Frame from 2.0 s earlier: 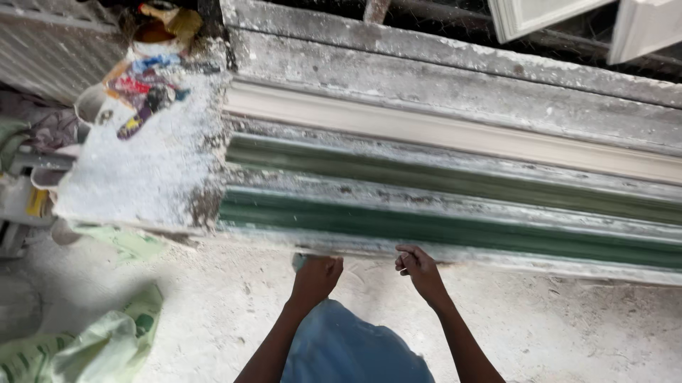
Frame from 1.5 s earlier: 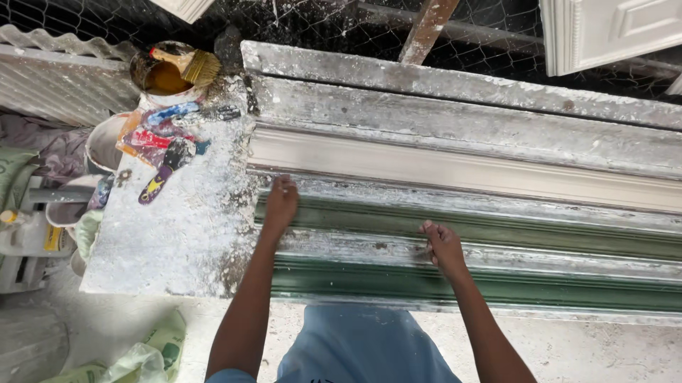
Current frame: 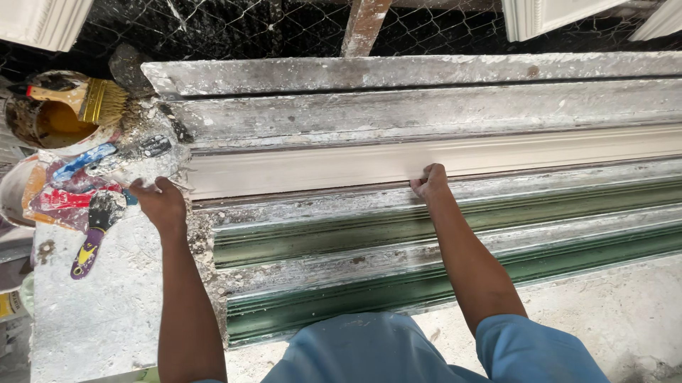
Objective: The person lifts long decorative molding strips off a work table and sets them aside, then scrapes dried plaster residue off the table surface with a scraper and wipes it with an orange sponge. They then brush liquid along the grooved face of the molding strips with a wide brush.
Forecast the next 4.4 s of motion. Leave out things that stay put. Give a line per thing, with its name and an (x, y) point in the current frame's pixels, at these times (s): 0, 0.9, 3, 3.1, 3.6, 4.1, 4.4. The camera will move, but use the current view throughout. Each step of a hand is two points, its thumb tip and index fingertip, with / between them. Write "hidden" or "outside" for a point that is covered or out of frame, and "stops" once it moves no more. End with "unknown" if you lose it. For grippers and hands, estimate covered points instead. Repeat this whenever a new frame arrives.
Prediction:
white plaster molding strip: (458, 156) (469, 143) (424, 266) (460, 254) (579, 125) outside outside
left hand: (156, 173)/(135, 172) (412, 141)/(416, 151) outside outside unknown
right hand: (426, 162)/(424, 162) (438, 144)/(417, 156) (586, 322)/(587, 325) (576, 324)/(571, 324) (593, 327)/(579, 325) outside outside

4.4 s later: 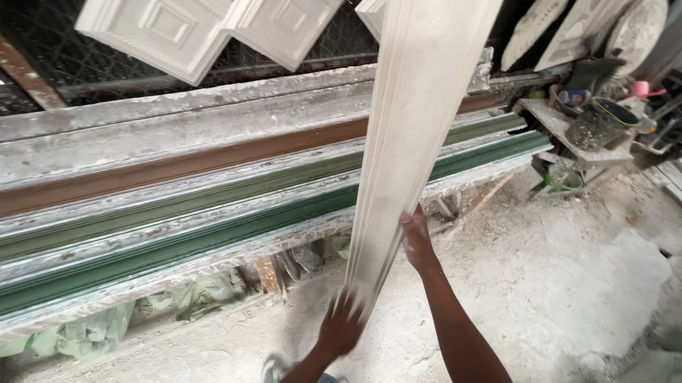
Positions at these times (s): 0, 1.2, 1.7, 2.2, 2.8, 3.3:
white plaster molding strip: (410, 133) outside hidden hidden hidden hidden
left hand: (368, 314)/(367, 287) (425, 379)/(417, 373) outside outside outside unknown
right hand: (405, 215)/(398, 192) outside unknown

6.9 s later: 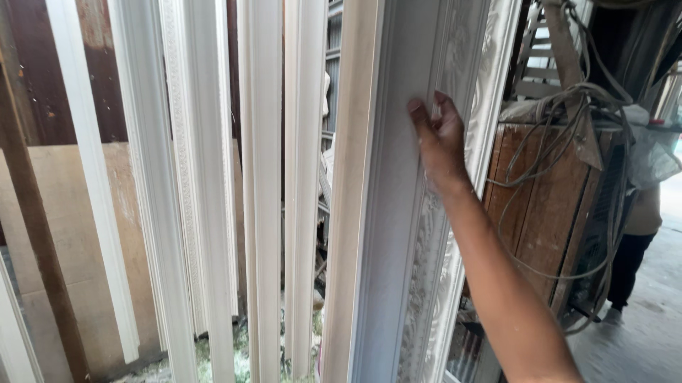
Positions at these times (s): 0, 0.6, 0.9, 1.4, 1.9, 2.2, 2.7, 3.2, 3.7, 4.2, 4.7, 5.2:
white plaster molding strip: (400, 160) (382, 273) (387, 303) hidden hidden hidden hidden hidden hidden hidden hidden hidden
left hand: (358, 377)/(362, 372) outside outside unknown
right hand: (413, 108)/(428, 98) outside outside unknown

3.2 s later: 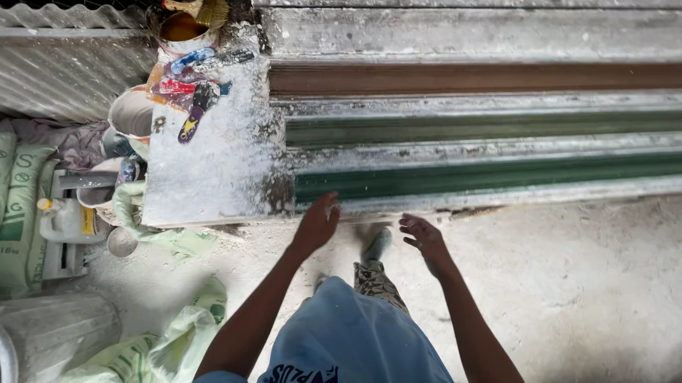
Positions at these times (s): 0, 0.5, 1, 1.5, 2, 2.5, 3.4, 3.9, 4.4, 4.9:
long brown grooved mold strip: (501, 78) (501, 78) (501, 78) (488, 83) (500, 73) (508, 48) (502, 44) (505, 43) (504, 23) outside
left hand: (339, 205)/(335, 190) (303, 116)/(297, 111) (273, 94)/(264, 99) (257, 92)/(256, 107) (338, 61)/(328, 45) (383, 69)/(382, 63) (365, 57)/(372, 52) (355, 67)/(358, 61) (376, 49)/(369, 43) (384, 30)/(382, 11)
right hand: (412, 225)/(405, 221) (416, 117)/(409, 119) (424, 107)/(424, 109) (455, 104)/(451, 116) (456, 57)/(453, 71) (449, 43)/(434, 64) (598, 42)/(605, 47) (579, 50)/(592, 57) (587, 39)/(612, 53) (511, 95)/(509, 92)

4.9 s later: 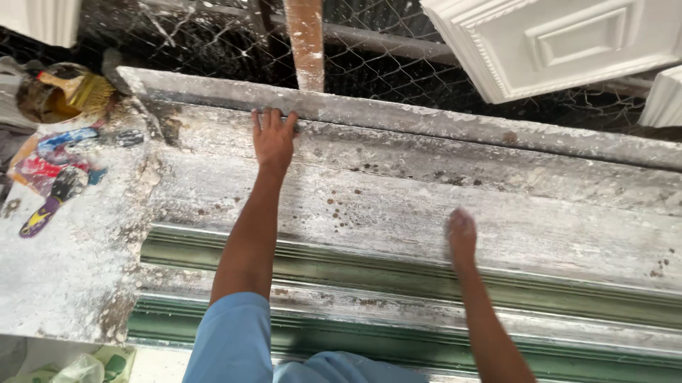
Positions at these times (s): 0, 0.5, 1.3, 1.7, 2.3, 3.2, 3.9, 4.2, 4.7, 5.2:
long olive green grooved mold strip: (437, 280) (437, 280) (439, 280) (444, 284) (457, 252) (440, 282) (431, 194) (431, 199) (434, 179) (455, 181)
left hand: (298, 127)/(294, 107) (269, 219)/(252, 196) (163, 238)/(159, 246) (156, 235)/(150, 246) (306, 260)/(317, 238) (278, 286)/(299, 265) (287, 170)/(302, 167) (286, 177)/(292, 171) (301, 160)/(285, 143) (308, 168)/(292, 129)
right hand: (456, 214)/(457, 207) (396, 286)/(400, 271) (369, 294)/(387, 288) (398, 282)/(388, 285) (389, 239)/(387, 247) (587, 295)/(579, 294) (574, 200)/(584, 203) (573, 199)/(576, 209) (496, 206)/(512, 199) (435, 262)/(447, 245)

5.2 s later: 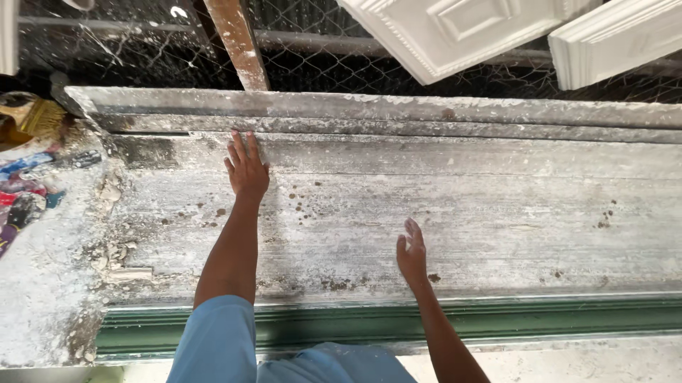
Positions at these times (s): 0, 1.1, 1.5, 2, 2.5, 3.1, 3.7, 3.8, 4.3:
long dark green grooved mold strip: (400, 322) (330, 328) (373, 345) (397, 310) (399, 299) (427, 318) (409, 165) (401, 163) (383, 153)
left hand: (268, 158)/(246, 122) (137, 318)/(125, 313) (120, 318)/(105, 316) (241, 315)/(244, 289) (299, 291)/(298, 283) (270, 332)/(286, 316) (259, 172)/(272, 166) (257, 172)/(269, 166) (272, 161)/(267, 155)
right hand: (403, 233)/(411, 217) (352, 337)/(375, 325) (371, 335)/(363, 320) (355, 274)/(351, 281) (352, 273)/(351, 278) (574, 293)/(574, 303) (542, 163)/(548, 169) (532, 160)/(539, 169) (513, 152)/(517, 162)

